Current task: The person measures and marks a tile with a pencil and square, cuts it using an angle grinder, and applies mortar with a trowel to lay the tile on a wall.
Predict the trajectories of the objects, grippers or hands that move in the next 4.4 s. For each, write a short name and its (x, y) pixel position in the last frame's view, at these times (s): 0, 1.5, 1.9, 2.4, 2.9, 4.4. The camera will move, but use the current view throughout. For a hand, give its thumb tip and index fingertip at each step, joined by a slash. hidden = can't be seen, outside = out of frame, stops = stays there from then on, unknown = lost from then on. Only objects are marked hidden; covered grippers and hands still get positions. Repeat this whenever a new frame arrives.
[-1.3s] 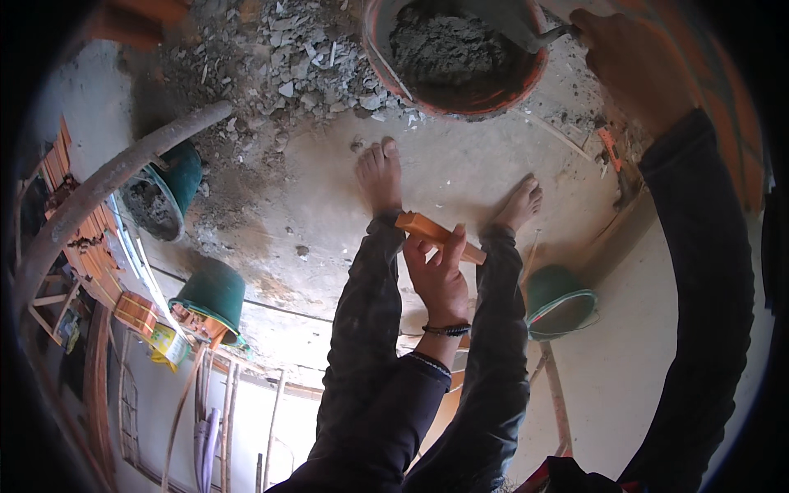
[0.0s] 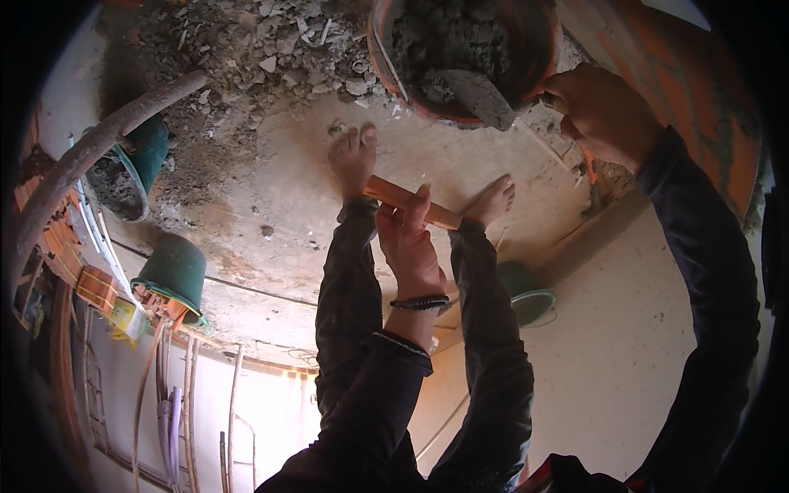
terracotta brick tile piece: (409, 202) (513, 111) (658, 146) (655, 158) (651, 141) (631, 144)
trowel with wooden handle: (487, 102) (642, 223) (686, 236) (697, 228) (695, 224) (683, 233)
left hand: (420, 192)/(402, 190) (556, 107)/(512, 43) (702, 176)/(659, 97) (703, 195)/(663, 115) (702, 177)/(661, 92) (680, 199)/(660, 70)
right hand: (570, 113)/(550, 84) (608, 231)/(618, 215) (659, 224)/(667, 219) (672, 211)/(681, 228) (666, 210)/(680, 226) (650, 246)/(669, 249)

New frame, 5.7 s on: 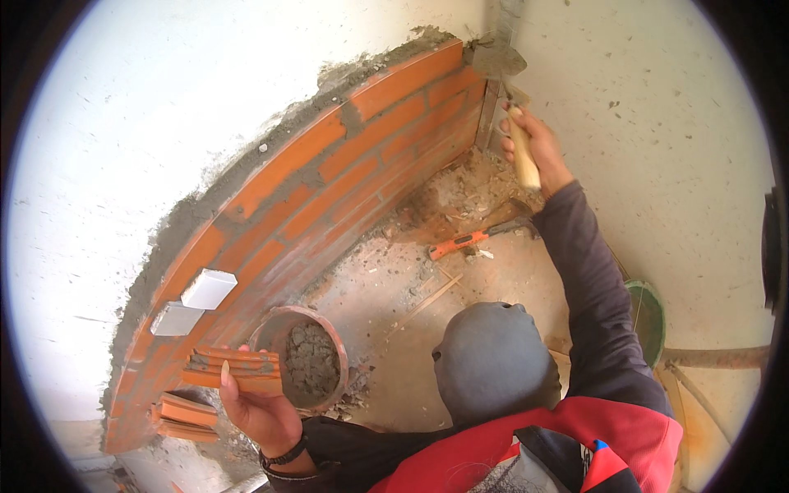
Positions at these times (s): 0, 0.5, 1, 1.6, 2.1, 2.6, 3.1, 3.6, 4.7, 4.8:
terracotta brick tile piece: (234, 370) (235, 370) (240, 365) (224, 389) (182, 421) (180, 428) hidden hidden (209, 373) (211, 371)
trowel with wooden handle: (505, 79) (496, 99) (484, 114) (493, 164) (309, 334) (308, 354) (313, 378) (322, 367) (492, 139) (493, 129)
left hand: (217, 377)/(224, 347) (218, 376)/(224, 348) (223, 369)/(229, 345) (202, 393)/(205, 359) (156, 441)/(159, 412) (160, 448)/(162, 418) unknown
right hand: (516, 119)/(505, 110) (517, 135)/(518, 124) (506, 154)/(510, 134) (524, 200)/(525, 178) (326, 300)/(327, 286) (306, 327)/(311, 323) (302, 353)/(306, 348) (327, 338)/(327, 322) (498, 187)/(496, 173) (500, 179)/(500, 165)

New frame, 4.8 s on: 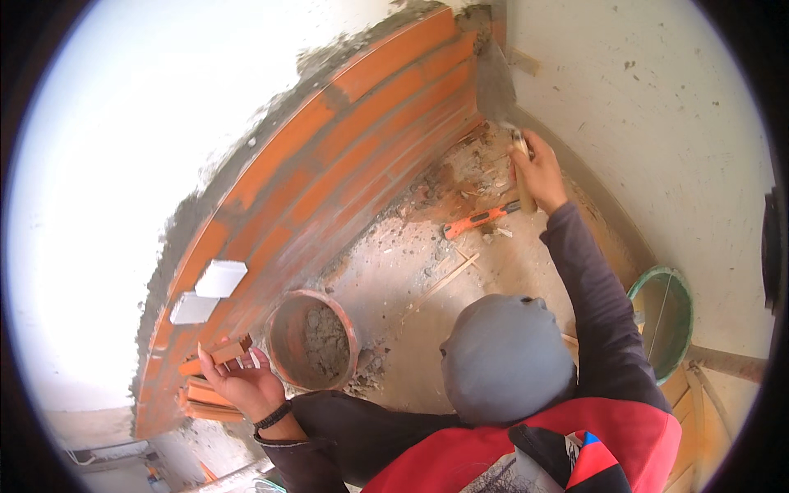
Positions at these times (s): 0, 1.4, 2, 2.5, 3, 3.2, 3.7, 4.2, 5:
terracotta brick tile piece: (218, 356) (231, 333) (229, 334) (234, 334) (237, 333) (208, 363) (247, 433) (288, 449) outside
trowel with wooden handle: (499, 99) (510, 45) (496, 76) (485, 65) (491, 73) (483, 136) (367, 289) (408, 242) (249, 388)
left hand: (199, 353)/(214, 340) (210, 330)/(225, 321) (210, 331)/(225, 322) (215, 329)/(231, 322) (214, 334)/(228, 321) (184, 366)/(194, 342) (234, 437)/(236, 422) (283, 448)/(285, 445) outside
right hand: (510, 152)/(511, 137) (568, 53)/(551, 39) (521, 119)/(524, 101) (515, 111)/(517, 104) (505, 123)/(511, 112) (491, 173)/(499, 158) (407, 282)/(392, 278) (451, 259)/(441, 257) (278, 385)/(267, 380)

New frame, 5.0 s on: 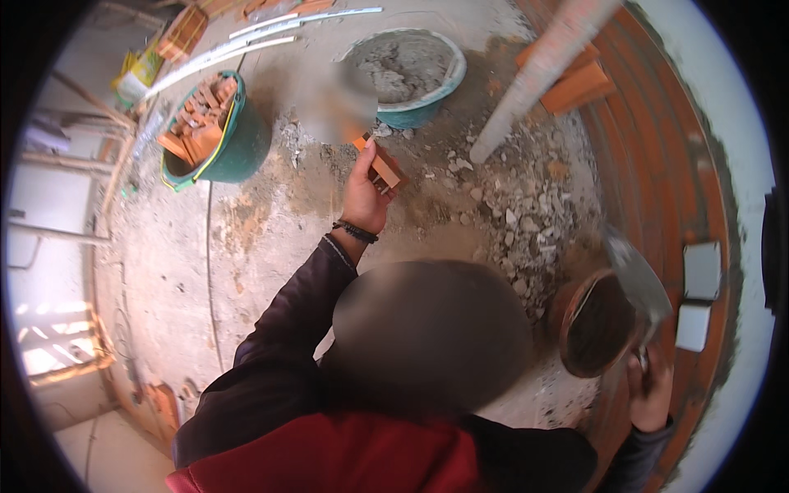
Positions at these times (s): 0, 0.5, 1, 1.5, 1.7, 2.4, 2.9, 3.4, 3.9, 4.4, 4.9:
terracotta brick tile piece: (377, 160) (354, 156) (348, 169) (346, 167) (328, 145) (353, 61) (374, 69) (377, 76) (354, 84) (358, 100) (343, 108)
trowel with wooden handle: (644, 293) (425, 34) (406, 45) (402, 59) (403, 62) (414, 66) (427, 65) (452, 107) (467, 83) (434, 105) (450, 58)
left hand: (364, 144)/(380, 150) (347, 149)/(364, 149) (343, 159)/(358, 160) (341, 157)/(357, 157) (318, 140)/(335, 135) (332, 57)/(370, 56) (343, 69)/(378, 63) (335, 69)/(372, 56) (320, 77)/(362, 75) (323, 94)/(355, 92) (305, 106)/(339, 91)
right hand: (633, 365)/(640, 345) (460, 45)/(471, 41) (423, 45)/(438, 42) (414, 51)/(430, 59) (419, 61)/(431, 73) (450, 120)/(448, 101) (452, 144)/(447, 98) (462, 180)/(466, 148) (509, 150)/(514, 151) (498, 119)/(514, 136) (502, 86)/(520, 98)

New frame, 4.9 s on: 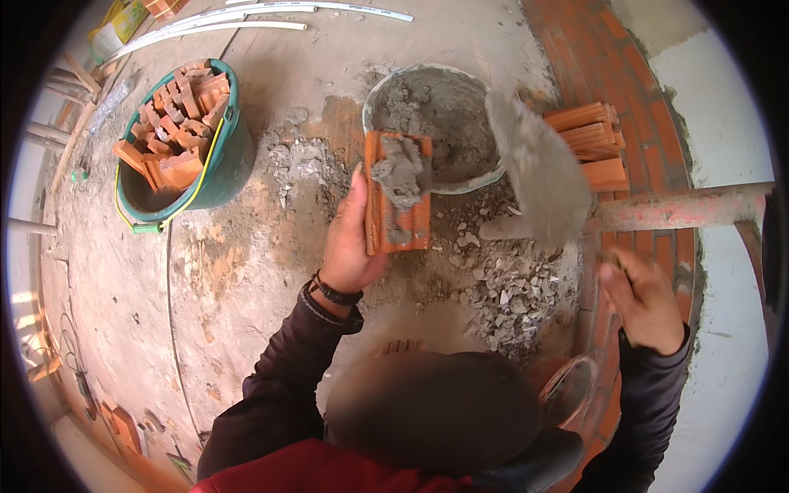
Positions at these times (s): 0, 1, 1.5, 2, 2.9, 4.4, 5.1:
terracotta brick tile piece: (398, 194) (346, 230) (341, 213) (378, 135) (463, 141) (436, 150) (422, 166)
trowel with wooden handle: (551, 187) (451, 106) (433, 131) (496, 150) (510, 220) (573, 223) (538, 223)
left hand: (347, 176)/(393, 161) (309, 221)/(341, 204) (310, 208)/(338, 188) (339, 122)/(372, 115) (418, 104)/(471, 114) (392, 124)/(437, 119) (381, 142)/(423, 138)
right hand: (598, 265)/(602, 273) (470, 109)/(490, 117) (450, 134)/(464, 152) (524, 203)/(515, 213) (502, 265)/(514, 253) (574, 291)/(592, 287) (596, 298)/(608, 293)

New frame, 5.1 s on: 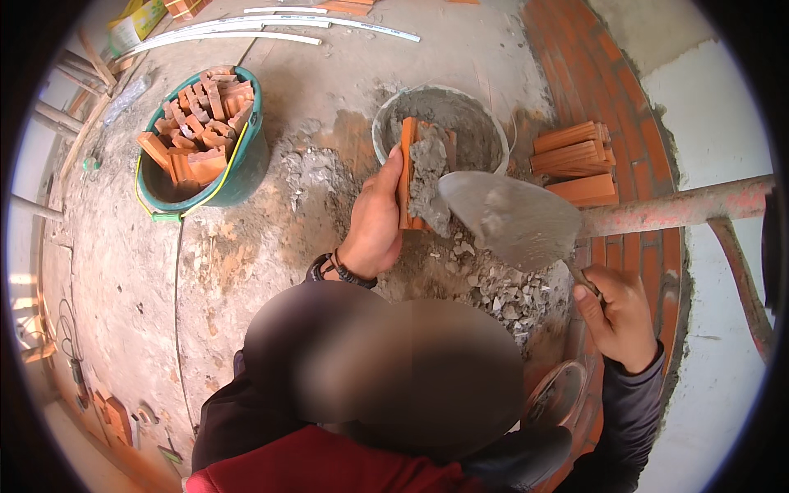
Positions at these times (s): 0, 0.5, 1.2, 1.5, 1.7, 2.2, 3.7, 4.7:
terracotta brick tile piece: (427, 176) (367, 243) (358, 253) (358, 249) (356, 249) (356, 246) (475, 168) (567, 272)
trowel with wooden handle: (524, 227) (522, 141) (490, 135) (470, 118) (454, 124) (464, 107) (520, 216) (606, 406)
left hand: (393, 153)/(428, 152) (334, 226)/(365, 212) (329, 239)/(362, 226) (326, 237)/(356, 224) (331, 235)/(362, 221) (325, 236)/(356, 223) (445, 139)/(480, 142) (561, 245)/(584, 261)
right hand: (575, 290)/(587, 288) (558, 170)/(570, 171) (508, 136)/(510, 134) (486, 122)/(484, 120) (483, 131)/(485, 132) (476, 111)/(480, 109) (493, 279)/(511, 270) (604, 451)/(607, 448)

